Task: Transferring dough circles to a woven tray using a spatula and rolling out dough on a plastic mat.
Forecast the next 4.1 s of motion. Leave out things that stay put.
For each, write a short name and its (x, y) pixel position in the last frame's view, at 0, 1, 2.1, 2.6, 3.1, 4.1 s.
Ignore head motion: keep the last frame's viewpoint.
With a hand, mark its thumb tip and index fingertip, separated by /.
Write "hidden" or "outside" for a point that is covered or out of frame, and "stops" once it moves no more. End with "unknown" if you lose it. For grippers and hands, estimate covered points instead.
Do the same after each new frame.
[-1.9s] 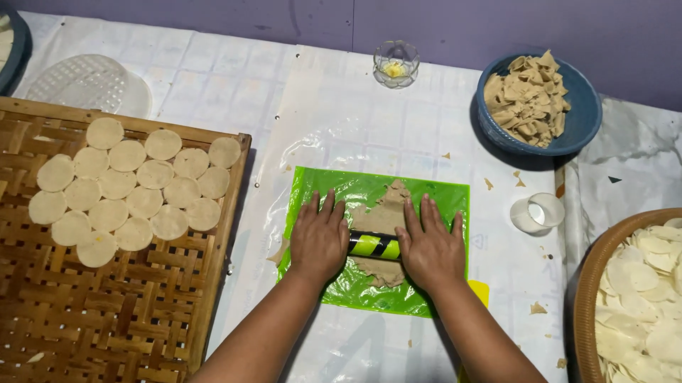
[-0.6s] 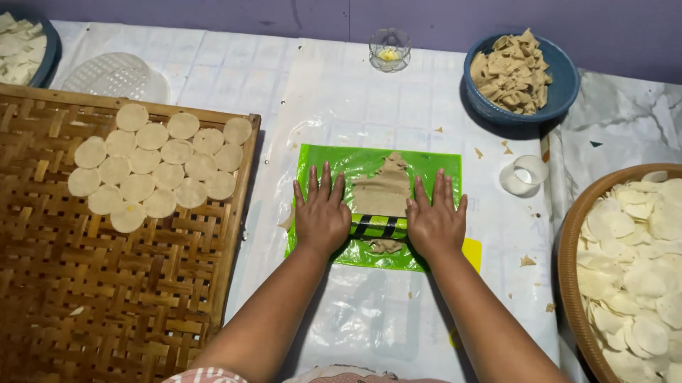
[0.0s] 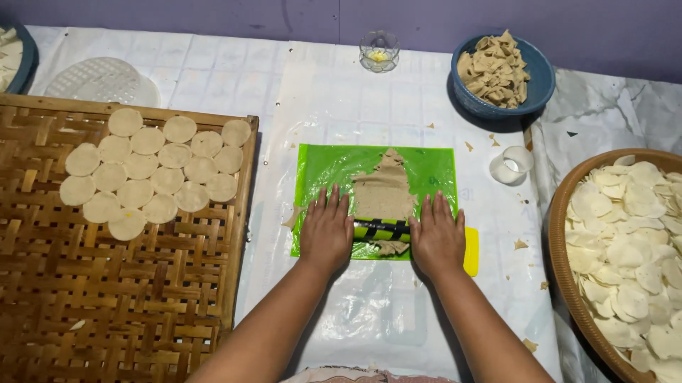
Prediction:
green and black striped rolling pin: (382, 230) (386, 216) (383, 149) (384, 169) (373, 171) (377, 144)
left hand: (352, 217)/(347, 195) (345, 228)/(353, 200) (352, 105)/(350, 98) (353, 177)/(355, 151) (349, 162)/(339, 148) (351, 113)/(346, 96)
right hand: (411, 217)/(426, 198) (430, 239)/(421, 208) (423, 109)/(422, 123) (416, 179)/(413, 150) (389, 167)/(410, 153) (389, 111)/(403, 96)

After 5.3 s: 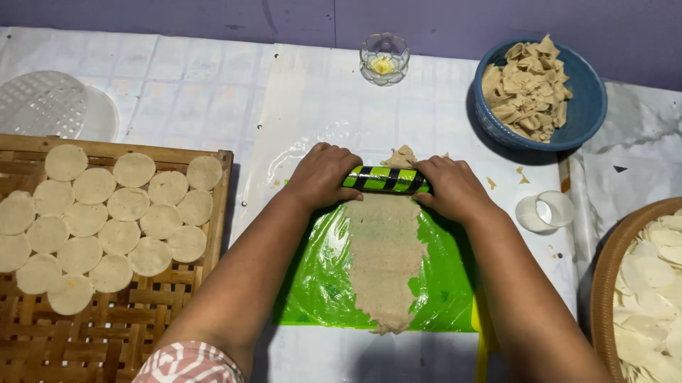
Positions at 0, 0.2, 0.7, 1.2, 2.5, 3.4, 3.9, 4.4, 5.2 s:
green and black striped rolling pin: (388, 180) (391, 206) (388, 277) (389, 266) outside (394, 304) (403, 328) (398, 244) (401, 247)
left hand: (361, 202)/(358, 166) (360, 225)/(358, 186) (362, 264)/(364, 234) (356, 246)/(356, 222) outside/(337, 368) (368, 284)/(349, 244) (357, 354)/(367, 330) (373, 232)/(365, 206) (358, 271)/(354, 236)
right hand: (417, 199)/(418, 170) (424, 230)/(424, 193) (415, 269)/(442, 241) (417, 244)/(434, 223) outside/(437, 370) (415, 277)/(428, 244) (428, 342)/(428, 308) (419, 228)/(437, 206) (401, 280)/(429, 241)

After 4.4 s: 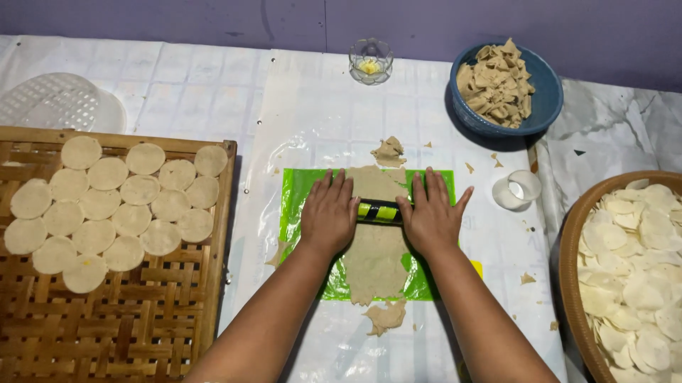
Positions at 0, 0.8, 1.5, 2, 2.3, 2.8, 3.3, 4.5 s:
green and black striped rolling pin: (383, 212) (385, 214) (380, 156) (378, 169) (378, 169) (376, 169) (371, 205) (346, 202)
crumpled beige dough scrap: (389, 151) (389, 151) (382, 143) (387, 187) (343, 232) (340, 233) stops
left hand: (359, 199)/(351, 179) (348, 235)/(343, 203) (357, 132)/(340, 116) (297, 195)/(293, 174) (303, 228)/(303, 207) (348, 216)/(348, 187) (294, 203)/(278, 173) (314, 174)/(307, 153)
right hand: (400, 197)/(416, 178) (387, 244)/(409, 206) (388, 143)/(391, 136) (391, 181)/(398, 173) (350, 212)/(350, 209) (396, 182)/(395, 158) (387, 227)/(389, 196) (349, 175)/(367, 156)

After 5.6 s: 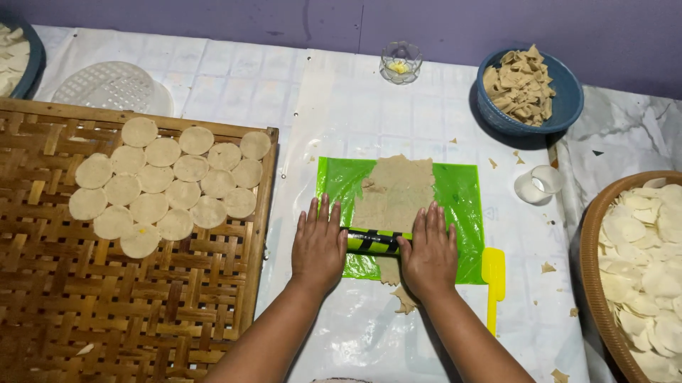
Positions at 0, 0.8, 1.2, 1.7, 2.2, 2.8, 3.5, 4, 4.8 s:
green and black striped rolling pin: (377, 243) (380, 222) (381, 253) (379, 271) (392, 231) (382, 177) (376, 147) (373, 140) (444, 175)
left hand: (345, 230)/(338, 205) (345, 202)/(342, 179) (345, 258)/(341, 230) (332, 286)/(335, 258) (360, 220)/(349, 199) (346, 128)/(335, 105) (353, 121)/(344, 111) (318, 90)/(317, 71) (361, 193)/(356, 190)
right hand: (399, 236)/(421, 211) (400, 196)/(407, 177) (398, 257)/(413, 224) (415, 282)/(404, 254) (399, 235)/(419, 209) (402, 150)/(407, 140) (382, 126)/(391, 118) (385, 158)/(388, 137) (444, 216)/(462, 196)

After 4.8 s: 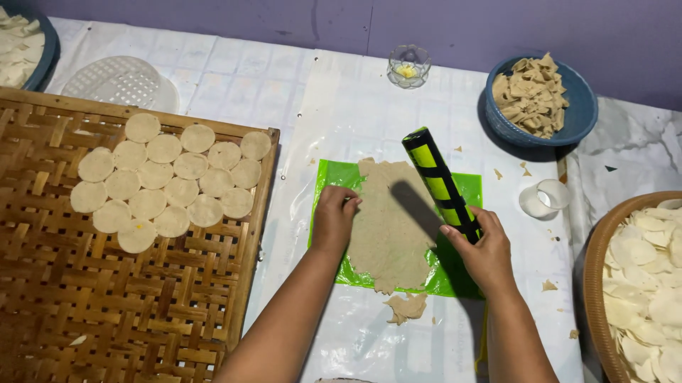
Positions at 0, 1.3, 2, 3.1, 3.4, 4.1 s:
green and black striped rolling pin: (444, 189) (381, 168) (403, 245) (388, 291) (385, 312) (410, 260)
left hand: (360, 202)/(356, 198) (358, 126)/(344, 113) (374, 250)/(361, 226) (356, 274)/(352, 244) (353, 315)/(348, 280) (392, 235)/(380, 211)
right hand: (443, 230)/(463, 211) (382, 132)/(393, 121) (411, 259)/(406, 229) (412, 276)/(422, 250) (407, 319)/(420, 283) (437, 236)/(443, 219)

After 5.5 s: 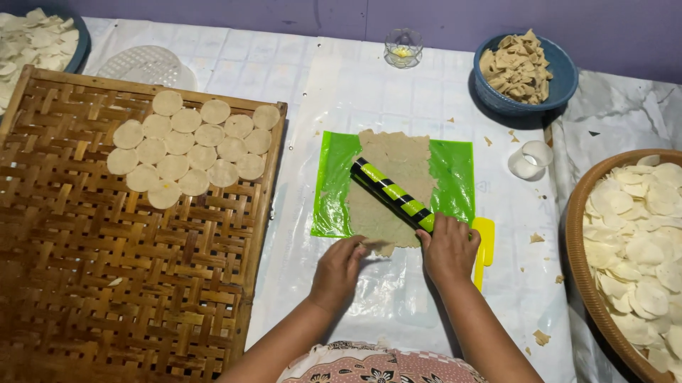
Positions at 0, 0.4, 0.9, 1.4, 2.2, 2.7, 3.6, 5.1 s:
green and black striped rolling pin: (405, 204) (406, 204) (400, 189) (367, 208) (371, 224) (362, 217) (370, 204) (362, 159)
flat beige dough scrap: (372, 246) (347, 213) (347, 211) hidden hidden hidden hidden hidden
left hand: (363, 250)/(366, 240) (341, 212)/(339, 212) (310, 195)/(307, 181) (334, 183)/(333, 167) (332, 225)/(324, 197) (332, 214)/(325, 189) (341, 195)/(330, 174) (337, 132)/(328, 117)
right hand: (420, 233)/(438, 215) (421, 234)/(439, 217) (423, 224)/(436, 200) (379, 210)/(400, 193) (381, 249)/(398, 210) (373, 227)/(391, 195) (379, 208)/(402, 186) (373, 142)/(387, 130)

